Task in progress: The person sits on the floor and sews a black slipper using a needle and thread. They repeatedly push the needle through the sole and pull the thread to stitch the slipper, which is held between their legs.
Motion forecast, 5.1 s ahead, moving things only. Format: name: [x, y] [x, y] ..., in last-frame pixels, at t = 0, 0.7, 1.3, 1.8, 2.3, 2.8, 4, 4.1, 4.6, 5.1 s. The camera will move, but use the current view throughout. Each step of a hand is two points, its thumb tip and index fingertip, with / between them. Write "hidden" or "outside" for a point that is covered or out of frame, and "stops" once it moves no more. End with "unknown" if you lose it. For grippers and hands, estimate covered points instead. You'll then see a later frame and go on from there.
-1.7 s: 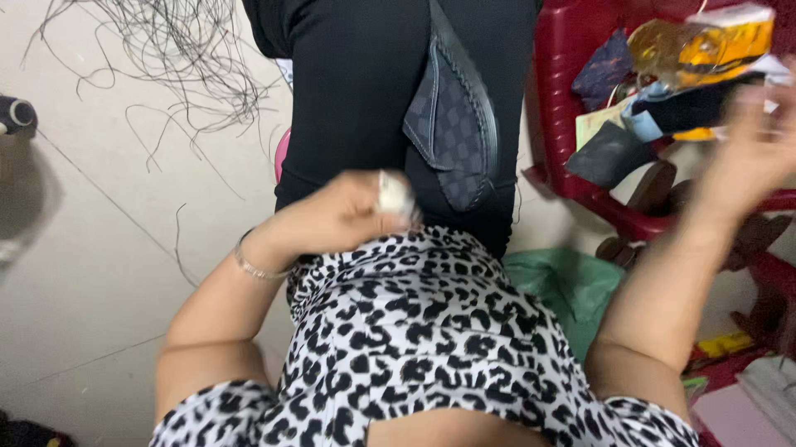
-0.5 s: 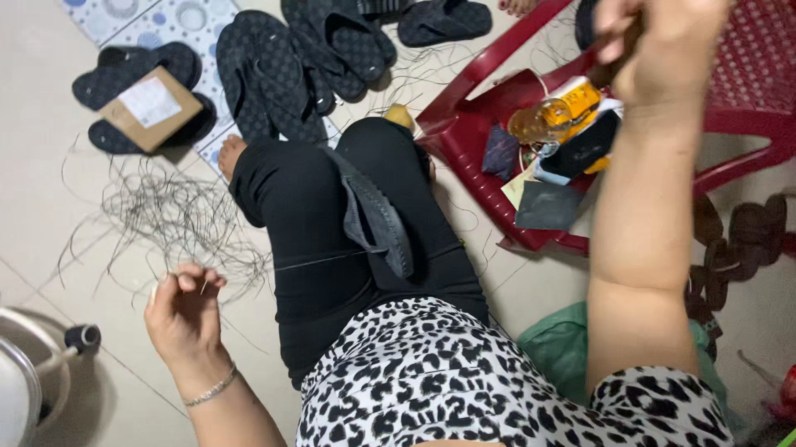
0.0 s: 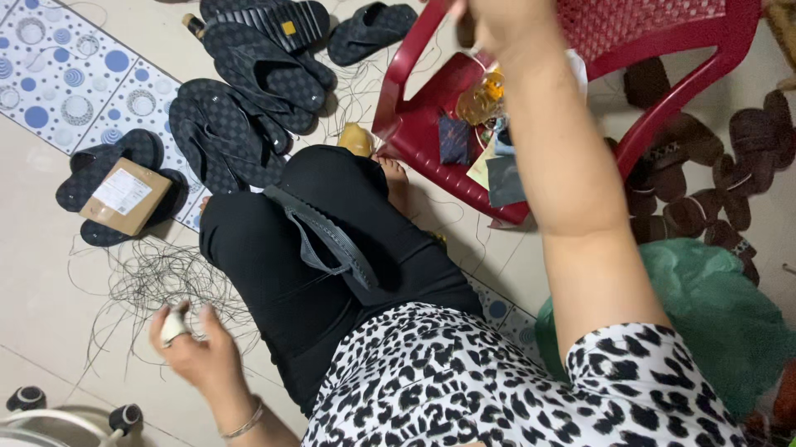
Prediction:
wooden-handled sewing awl: [465, 27] [361, 214] [356, 210] [361, 209] [358, 207] [356, 205] [381, 213] [383, 214] [380, 248] [386, 232]
black sewing thread: hidden hidden hidden hidden hidden [282, 315] [314, 296] [310, 297] [293, 301] [276, 306]
left hand: [206, 306]/[181, 306] [266, 271]/[230, 263] [316, 301]/[299, 264] [445, 446]/[487, 396] [462, 354]/[453, 322] [375, 279]/[314, 249] [295, 311]/[289, 308] [268, 312]/[262, 326] [346, 286]/[308, 233] [374, 264]/[330, 222]
right hand: outside/[426, 13] [331, 207]/[321, 201] [330, 205]/[321, 199] [332, 206]/[324, 200] [331, 206]/[323, 200] [329, 204]/[320, 198] [338, 217]/[334, 193] [363, 204]/[361, 162] [389, 253]/[357, 251] [392, 227]/[360, 237]

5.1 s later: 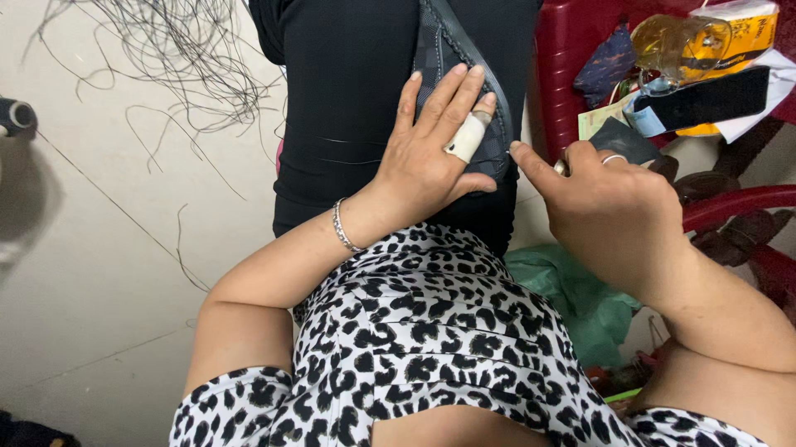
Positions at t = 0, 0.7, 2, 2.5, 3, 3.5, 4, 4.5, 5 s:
black checkered slipper: [465, 82] [453, 104] [448, 76] [461, 99] [455, 88] [455, 88] [455, 88] [455, 88] [456, 74]
wooden-handled sewing awl: [562, 168] [517, 163] [535, 189] [566, 194] [554, 189] [543, 184] [531, 179] [529, 167] [559, 160]
black sewing thread: [348, 151] hidden [353, 126] [499, 182] [466, 177] [414, 143] [362, 110] [359, 145] [349, 142]
left hand: [506, 188]/[491, 94] [462, 168]/[438, 162] [484, 160]/[471, 119] [450, 146]/[452, 111] [467, 189]/[479, 128] [374, 138]/[420, 135] [290, 49]/[324, 30] [200, 98]/[168, 121] [489, 190]/[485, 103]
right hand: [573, 168]/[518, 147] [506, 167]/[515, 154] [530, 157]/[521, 177] [530, 181]/[523, 183] [487, 179]/[484, 175] [575, 127]/[574, 100] [555, 115]/[541, 164] [542, 176]/[517, 154] [539, 176]/[514, 151]

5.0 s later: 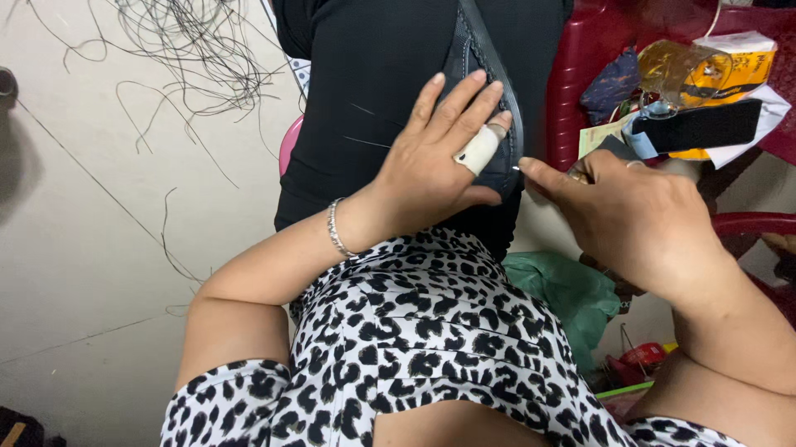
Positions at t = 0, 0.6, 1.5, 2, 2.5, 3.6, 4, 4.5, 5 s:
black checkered slipper: [485, 84] [474, 98] [485, 83] [467, 65] [467, 65] [482, 97] [476, 115] [476, 115] [490, 101]
wooden-handled sewing awl: [575, 178] [526, 174] [589, 163] [597, 134] [611, 150] [569, 238] [592, 203] [570, 197] [561, 190]
black sewing thread: [368, 142] [368, 142] [372, 144] [347, 140] [347, 140] [343, 152] [365, 148] [391, 144] [383, 139]
left hand: [501, 200]/[507, 115] [491, 190]/[480, 142] [515, 199]/[520, 112] [541, 173]/[550, 94] [545, 173]/[540, 108] [508, 195]/[484, 160] [415, 131]/[401, 139] [300, 85]/[284, 91] [505, 206]/[506, 110]
right hand: [553, 191]/[530, 165] [525, 180]/[534, 163] [593, 169]/[591, 124] [626, 107]/[604, 115] [646, 120]/[625, 130] [533, 241]/[524, 228] [569, 198]/[554, 186] [581, 189]/[569, 156] [551, 191]/[528, 173]

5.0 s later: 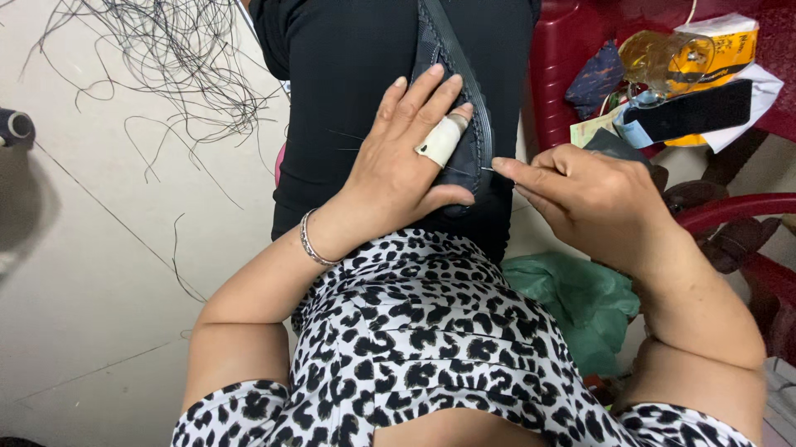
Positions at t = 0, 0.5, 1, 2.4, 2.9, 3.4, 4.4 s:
black checkered slipper: [455, 99] [454, 85] [450, 95] [459, 87] [459, 87] [459, 87] [443, 83]
wooden-handled sewing awl: [532, 179] [554, 175] [501, 168] hidden hidden [532, 182] [558, 164]
black sewing thread: [346, 137] [346, 137] [347, 150] hidden hidden [502, 156] [345, 153]
left hand: [482, 200]/[470, 107] [494, 188]/[479, 105] [460, 179]/[454, 155] [454, 173]/[465, 143] [379, 135]/[419, 113] [387, 115]/[393, 80] [485, 199]/[479, 105]
right hand: [524, 181]/[498, 165] [565, 179]/[512, 156] [492, 171]/[501, 154] [497, 172]/[491, 171] [528, 143]/[530, 121] [558, 117]/[543, 170] [540, 186]/[509, 156]

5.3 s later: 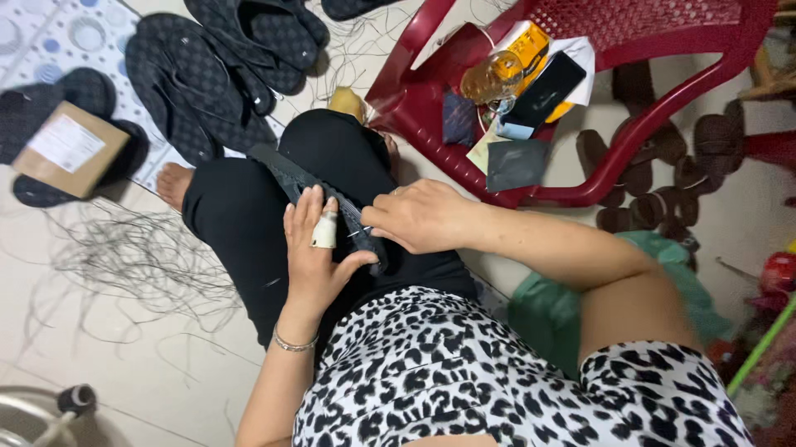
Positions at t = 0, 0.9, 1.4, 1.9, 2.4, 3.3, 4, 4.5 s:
black checkered slipper: [321, 199] [331, 200] [326, 196] [328, 198] [323, 197] [327, 195] [328, 203] [308, 211]
wooden-handled sewing awl: [373, 230] [380, 230] [374, 231] [378, 233] [403, 220] [381, 233] [382, 240] [395, 248]
left hand: [377, 259]/[333, 200] [384, 277]/[335, 214] [382, 278]/[333, 212] [384, 280]/[338, 213] [381, 278]/[331, 212] [384, 276]/[337, 212] [385, 285]/[341, 220] [382, 293]/[336, 229]

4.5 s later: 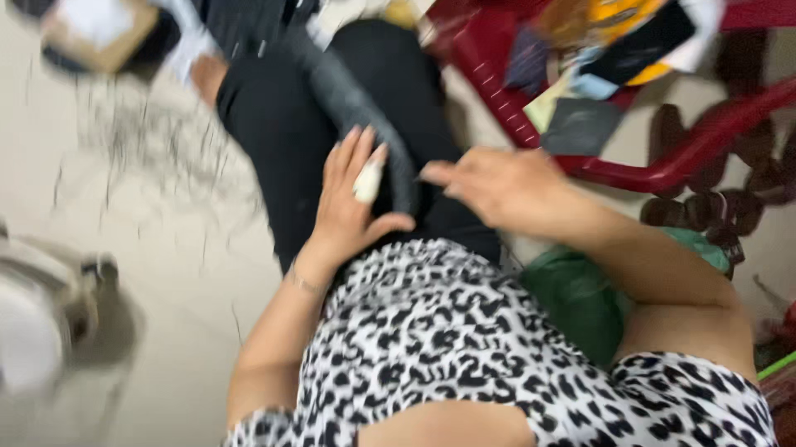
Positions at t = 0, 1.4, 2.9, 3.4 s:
black checkered slipper: [361, 114] [376, 90] [369, 120] [369, 120]
wooden-handled sewing awl: [445, 181] [428, 167] [411, 177] [416, 181]
left hand: [416, 226]/[385, 143] [424, 201]/[401, 127] [397, 201]/[375, 209] [375, 212]/[384, 200]
right hand: [455, 188]/[430, 170] [433, 176]/[435, 174] [415, 187]/[420, 175] [415, 190]/[423, 181]

